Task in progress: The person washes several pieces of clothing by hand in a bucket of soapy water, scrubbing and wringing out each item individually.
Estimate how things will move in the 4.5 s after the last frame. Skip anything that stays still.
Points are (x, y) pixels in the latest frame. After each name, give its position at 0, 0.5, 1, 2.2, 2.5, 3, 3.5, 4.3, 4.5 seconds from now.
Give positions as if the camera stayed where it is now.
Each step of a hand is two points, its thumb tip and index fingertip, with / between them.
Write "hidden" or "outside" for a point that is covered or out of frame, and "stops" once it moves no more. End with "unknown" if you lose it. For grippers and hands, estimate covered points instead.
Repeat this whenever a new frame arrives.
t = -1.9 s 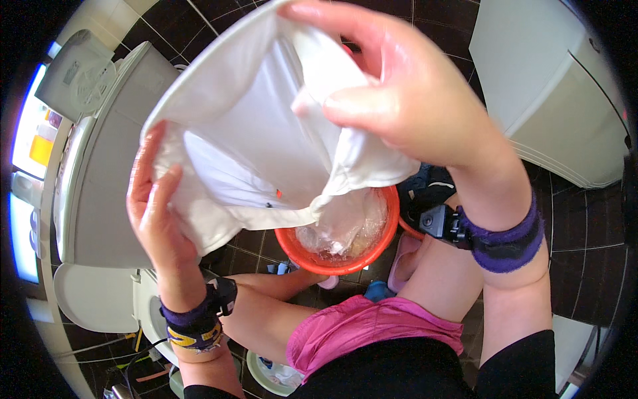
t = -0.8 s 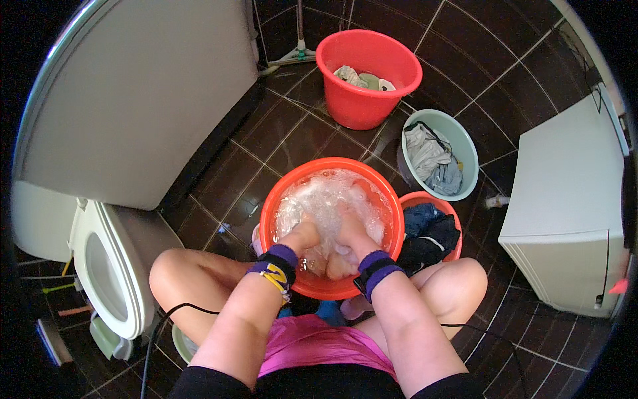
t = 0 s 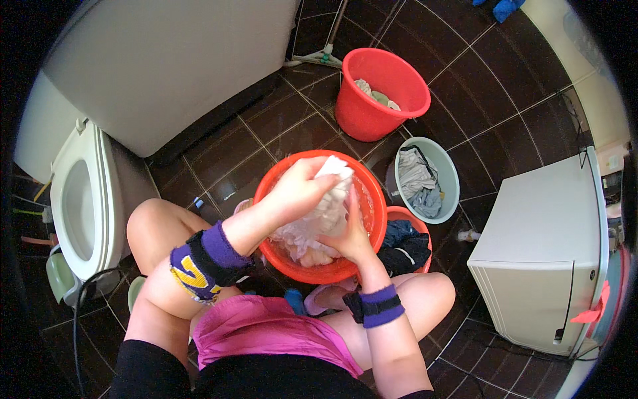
cream-white garment: (329, 199) (332, 188) (311, 217) (315, 223) (315, 221) (314, 226) (312, 219) (310, 228) (305, 215)
left hand: (337, 178)/(345, 175) (319, 141)/(329, 133) (305, 214)/(299, 196) (309, 205)/(317, 208) (303, 199)/(303, 200) (307, 226)/(295, 203) (314, 198)/(285, 195) (296, 196)/(312, 200) (286, 181)/(306, 184)
right hand: (317, 235)/(348, 188) (358, 230)/(355, 212) (325, 226)/(332, 206) (320, 216)/(326, 215) (330, 213)/(334, 210) (322, 227)/(329, 212) (307, 221)/(317, 208) (334, 213)/(339, 217) (335, 220)/(324, 234)

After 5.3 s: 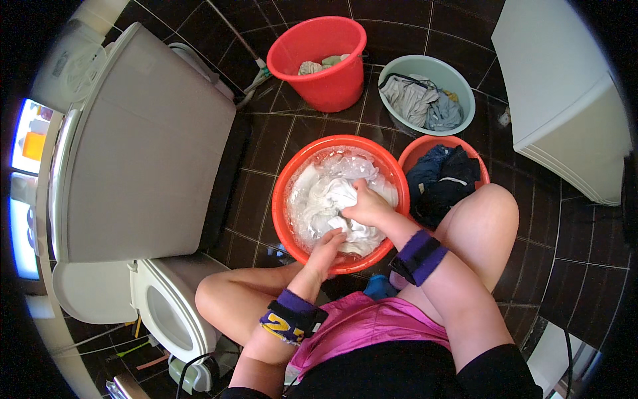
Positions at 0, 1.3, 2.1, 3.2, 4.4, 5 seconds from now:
cream-white garment: (332, 207) (323, 214) (320, 211) (328, 208) (318, 205) (316, 201)
left hand: (341, 235)/(344, 231) (306, 195)/(326, 194) (351, 246)/(329, 210) (329, 240)/(310, 206) (297, 183)/(308, 169) (292, 178)/(309, 174)
right hand: (344, 212)/(354, 186) (312, 223)/(321, 219) (353, 223)/(343, 202) (342, 205)/(325, 187) (337, 188)/(324, 183) (314, 228)/(321, 179)

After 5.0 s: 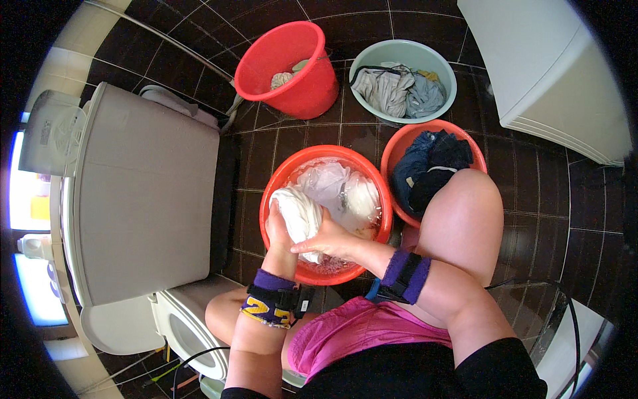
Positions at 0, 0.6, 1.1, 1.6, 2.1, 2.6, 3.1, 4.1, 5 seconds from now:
cream-white garment: (300, 217) (292, 232) (294, 227) (303, 221) (312, 225) (334, 153) (273, 85) stops
white garment with black logo: (323, 182) (323, 182) (323, 182) (323, 182) (323, 182) (323, 182) (323, 182) (323, 210) (320, 230)
left hand: (272, 199)/(290, 191) (241, 205)/(269, 184) (286, 192)/(284, 193) (309, 190)/(304, 187) (311, 191)/(307, 191) (288, 146)/(303, 144) (288, 179)/(288, 174) (326, 231)/(315, 225) (330, 234)/(325, 224)
right hand: (293, 248)/(296, 198) (305, 232)/(282, 246) (289, 246)/(285, 242) (298, 237)/(301, 225) (308, 237)/(313, 223) (304, 160)/(308, 154) (293, 133)/(294, 131) (350, 239)/(352, 229) (346, 233)/(344, 220)

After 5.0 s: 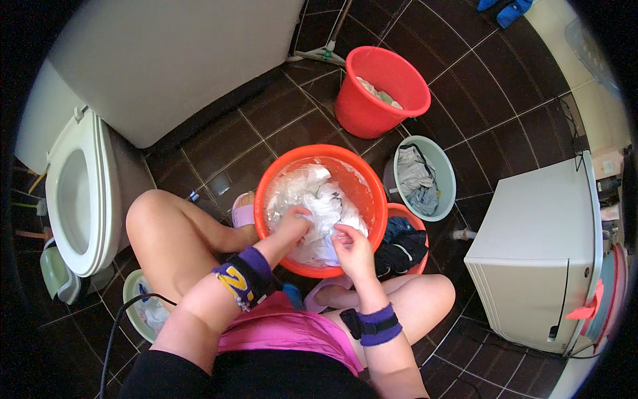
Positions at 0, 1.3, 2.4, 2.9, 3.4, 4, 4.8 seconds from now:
white garment with black logo: (321, 219) (352, 217) (319, 217) (315, 218) (323, 213) (425, 215) (332, 209)
left hand: (310, 227)/(308, 214) (301, 202)/(308, 202) (298, 222)/(299, 192) (295, 222)/(297, 192) (286, 193)/(292, 187) (323, 72)/(375, 48) (300, 214)/(308, 184)
right hand: (335, 239)/(339, 228) (399, 224)/(392, 215) (328, 246)/(339, 211) (330, 245)/(340, 207) (362, 214)/(360, 200) (503, 176)/(504, 126) (337, 230)/(345, 205)

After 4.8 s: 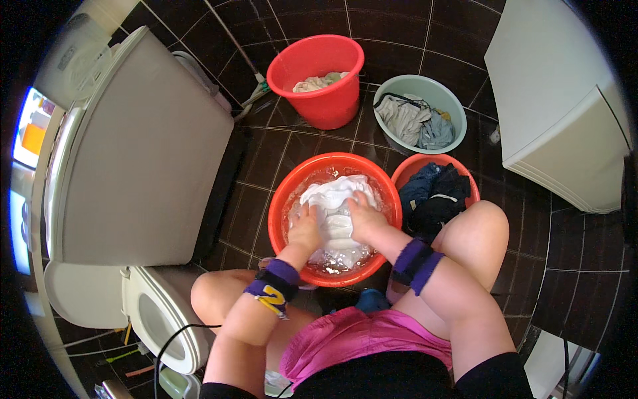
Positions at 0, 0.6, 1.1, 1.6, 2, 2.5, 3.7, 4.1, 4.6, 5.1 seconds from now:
white garment with black logo: (337, 214) (338, 217) (333, 223) (320, 224) (293, 187) (317, 197) (318, 211) (322, 208) (331, 222) (325, 233)
left hand: (322, 233)/(312, 205) (323, 244)/(317, 219) (317, 258)/(311, 223) (315, 217)/(314, 203) (274, 162)/(258, 134) (264, 189)/(257, 174) (311, 194)/(327, 199) (310, 196)/(326, 199) (315, 206)/(310, 204) (317, 235)/(309, 228)
right hand: (359, 227)/(352, 201) (347, 212)/(353, 204) (359, 220)/(351, 212) (316, 225)/(312, 180) (319, 241)/(317, 188) (342, 209)/(346, 192) (305, 234)/(313, 210) (318, 206)/(324, 209) (336, 200)/(347, 194) (339, 228)/(344, 208)

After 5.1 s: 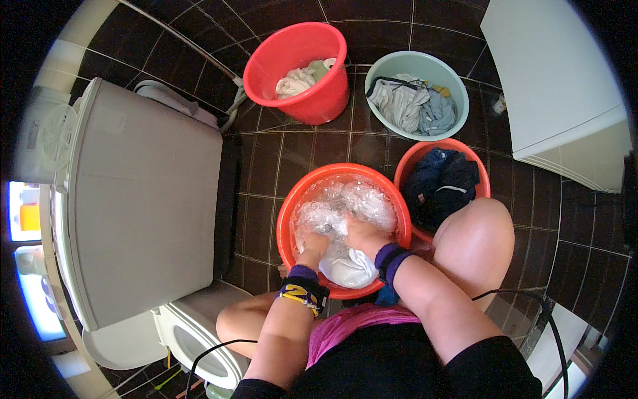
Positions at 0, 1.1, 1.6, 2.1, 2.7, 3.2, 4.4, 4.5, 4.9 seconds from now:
white garment with black logo: (337, 237) (327, 233) (323, 244) (325, 258) (339, 222) (341, 211) (328, 237) (333, 234) (336, 230)
left hand: (329, 239)/(320, 232) (309, 219)/(322, 216) (284, 228)/(302, 216) (297, 260)/(321, 248) (328, 253)/(310, 239) (342, 240)/(333, 213) (311, 218)/(327, 212) (312, 217)/(326, 213) (351, 247)/(328, 222)
right hand: (350, 233)/(351, 211) (316, 250)/(323, 248) (334, 221)/(349, 212) (319, 217)/(312, 223) (352, 233)/(353, 205) (356, 232)/(346, 211) (324, 230)/(326, 222) (336, 219)/(341, 214) (353, 228)/(351, 203)

